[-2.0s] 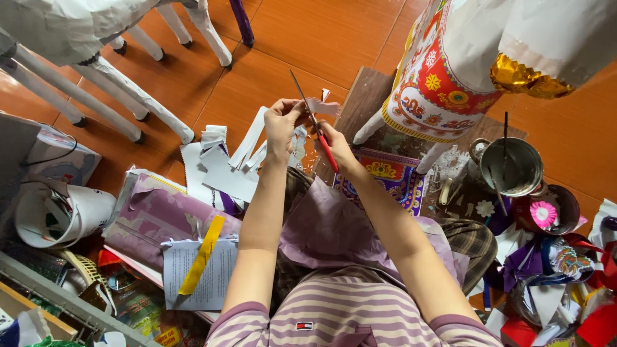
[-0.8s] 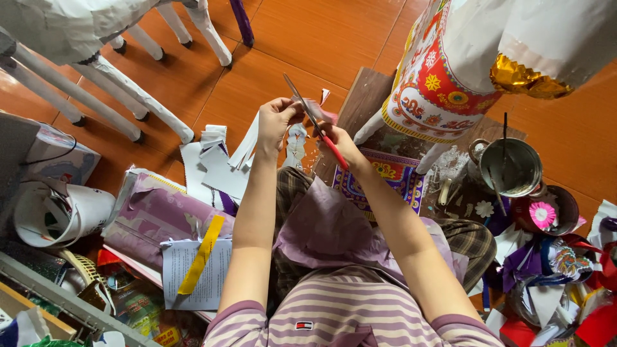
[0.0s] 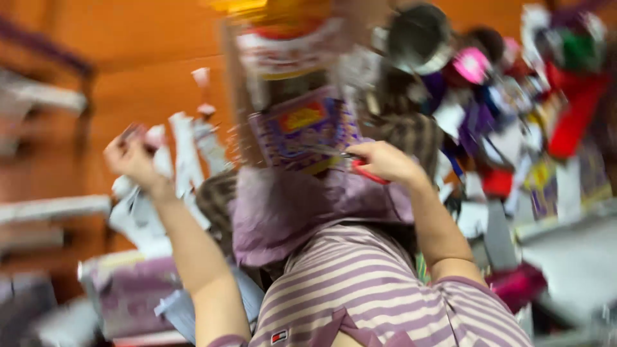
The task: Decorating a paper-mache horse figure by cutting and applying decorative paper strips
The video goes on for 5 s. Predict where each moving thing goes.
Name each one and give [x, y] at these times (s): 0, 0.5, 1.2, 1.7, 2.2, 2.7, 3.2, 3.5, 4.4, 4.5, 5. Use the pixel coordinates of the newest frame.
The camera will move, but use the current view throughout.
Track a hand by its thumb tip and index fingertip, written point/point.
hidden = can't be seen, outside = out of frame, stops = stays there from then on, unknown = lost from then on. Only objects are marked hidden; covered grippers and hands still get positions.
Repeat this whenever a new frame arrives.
red-handled scissors: [352, 162] [456, 153] [432, 193] [445, 197] [451, 199] stops
red fringed paper cutout: [141, 136] [213, 135] [320, 144] [348, 151] [343, 148] [333, 147] [332, 147] [325, 146] [330, 156] [330, 155] [365, 131]
left hand: [136, 137]/[126, 134] [198, 132]/[201, 132] [309, 134]/[309, 136] [338, 140]/[339, 138] [329, 139]/[330, 137] [324, 139]/[326, 136] [330, 136]/[326, 143] [317, 128]/[318, 141] [327, 144]/[328, 147] [324, 144]/[326, 146] [244, 131]/[246, 123]
right hand: [360, 170]/[352, 160] [450, 159]/[460, 152] [430, 198]/[445, 189] [446, 206]/[458, 202] [366, 166]/[354, 127] [347, 158]/[344, 129] [338, 155]/[338, 136] [332, 154]/[333, 150] [325, 139]/[326, 139] [325, 138]/[326, 138] [373, 133]/[366, 125]

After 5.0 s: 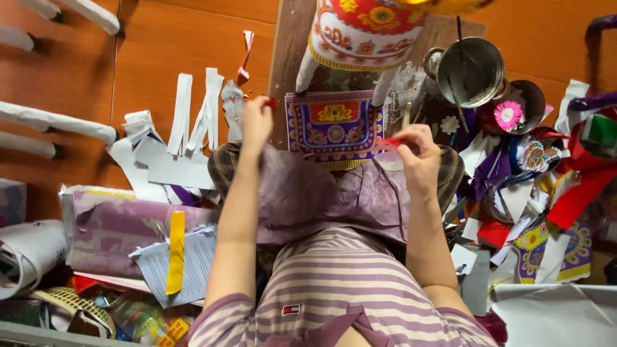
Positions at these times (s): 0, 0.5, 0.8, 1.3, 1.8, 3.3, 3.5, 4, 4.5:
red fringed paper cutout: [389, 145] [344, 151] [339, 151] [313, 161] [326, 143] [357, 80] [358, 75] [361, 77] [367, 96]
folded red paper cutout: [271, 103] [239, 110] stops
thin wooden glue brush: [459, 108] [459, 108] [445, 109] [426, 110] [410, 112] outside outside outside outside
left hand: [268, 111]/[272, 103] [341, 164]/[350, 147] [352, 159]/[343, 154] [318, 156]/[315, 148] [324, 138]/[321, 138] [345, 74]/[355, 57] [344, 68]/[358, 35] [347, 71]/[350, 64] [357, 88]/[362, 70]
right hand: [395, 148]/[392, 139] [352, 163]/[342, 162] [388, 127]/[384, 108] [454, 116]/[453, 110] [417, 111]/[405, 110] outside outside outside outside

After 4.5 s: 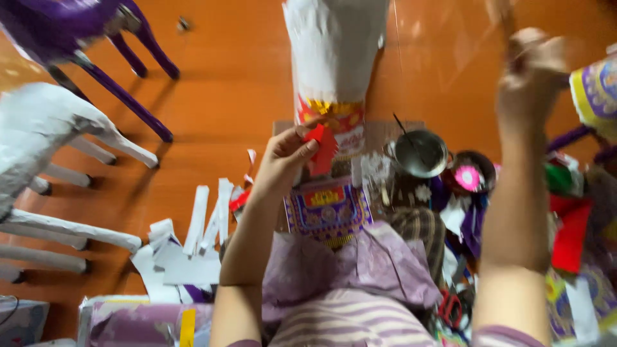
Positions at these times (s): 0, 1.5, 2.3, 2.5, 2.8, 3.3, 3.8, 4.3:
red fringed paper cutout: [321, 148] hidden [311, 149] [316, 77] [320, 11] stops
thin wooden glue brush: [505, 24] [415, 158] stops
left hand: [313, 144]/[315, 133] [290, 196]/[290, 186] [325, 161]/[313, 139] [322, 144]/[295, 102] [313, 55]/outside [329, 35]/outside [319, 26]/outside outside
right hand: [503, 55]/[506, 54] [304, 194]/[305, 197] [331, 124]/[330, 126] [341, 28]/[349, 28] outside outside outside outside

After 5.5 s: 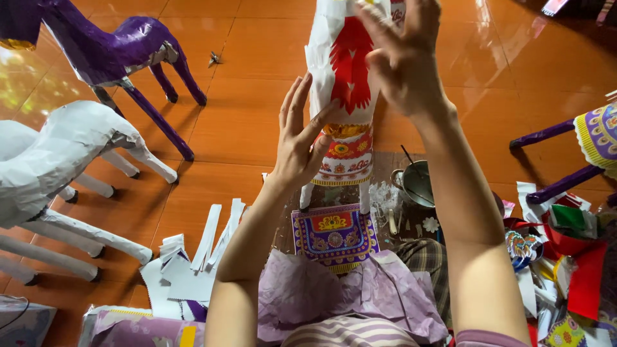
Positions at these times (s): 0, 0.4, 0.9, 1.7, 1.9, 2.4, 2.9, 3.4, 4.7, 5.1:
white triangular paper piece: [510, 271] [510, 271] [510, 271] [510, 271] [510, 271] [510, 271] [510, 271] [527, 288] [559, 280] [559, 280]
left hand: [330, 134]/[340, 106] [323, 135]/[334, 105] [317, 133]/[324, 103] [314, 140]/[314, 115] [275, 157]/[283, 140] [309, 222]/[314, 214] [331, 234]/[335, 226] stops
right hand: [375, 62]/[353, 10] [380, 117]/[370, 75] [373, 136]/[365, 104] [388, 152]/[378, 125] [483, 184]/[485, 175] [502, 321]/[498, 321] [486, 290]/[507, 283] [502, 319]/[506, 310] [489, 271]/[484, 257] [488, 281]/[478, 270]

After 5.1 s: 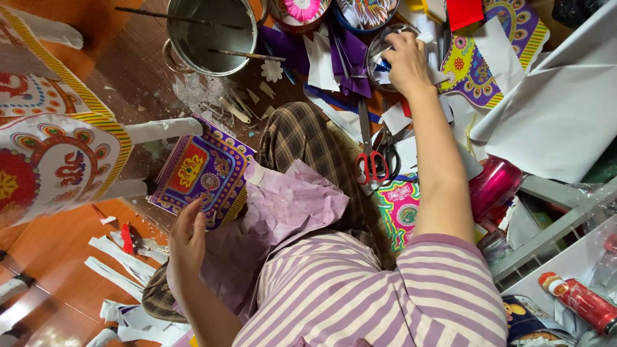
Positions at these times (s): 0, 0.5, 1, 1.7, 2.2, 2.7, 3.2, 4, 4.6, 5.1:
white fringed paper cutout: hidden hidden [413, 42] [398, 64] [409, 51] [395, 91] stops
left hand: [202, 216]/[200, 201] [204, 213]/[202, 199] [204, 213]/[202, 199] [206, 214]/[204, 200] [208, 213]/[206, 199] [206, 212]/[205, 199] [208, 213]/[206, 199] [250, 192]/[247, 182] [237, 200]/[233, 192] [243, 191]/[239, 186]
right hand: [399, 59]/[383, 55] [390, 58]/[382, 56] [374, 38]/[361, 21] [409, 46]/[405, 38] [386, 89]/[391, 79] [408, 63]/[407, 52] [397, 56]/[412, 52] [285, 144]/[280, 141] [241, 189]/[239, 180] [246, 186]/[247, 179]

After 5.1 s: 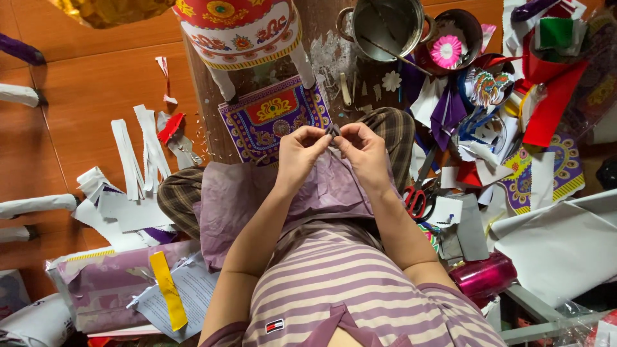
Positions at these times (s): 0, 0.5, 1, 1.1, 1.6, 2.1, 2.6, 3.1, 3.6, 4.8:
black and white paper eye: [332, 133] [312, 129] [303, 126] [293, 121] [77, 66] outside outside outside outside outside
black and white paper eye: [335, 132] [397, 135] [401, 134] [404, 133] [398, 66] outside outside outside outside outside
black and white paper eye: hidden hidden [398, 136] [400, 135] [382, 160] [382, 160] [382, 160] [382, 160] hidden hidden
left hand: [331, 139]/[328, 134] [313, 131]/[307, 127] [302, 129]/[296, 125] [294, 124]/[286, 121] [83, 61]/[59, 54] outside outside outside outside outside
right hand: [335, 138]/[338, 133] [403, 137]/[402, 129] [408, 139]/[406, 132] [411, 137]/[410, 130] [408, 67]/[405, 59] outside outside outside outside unknown

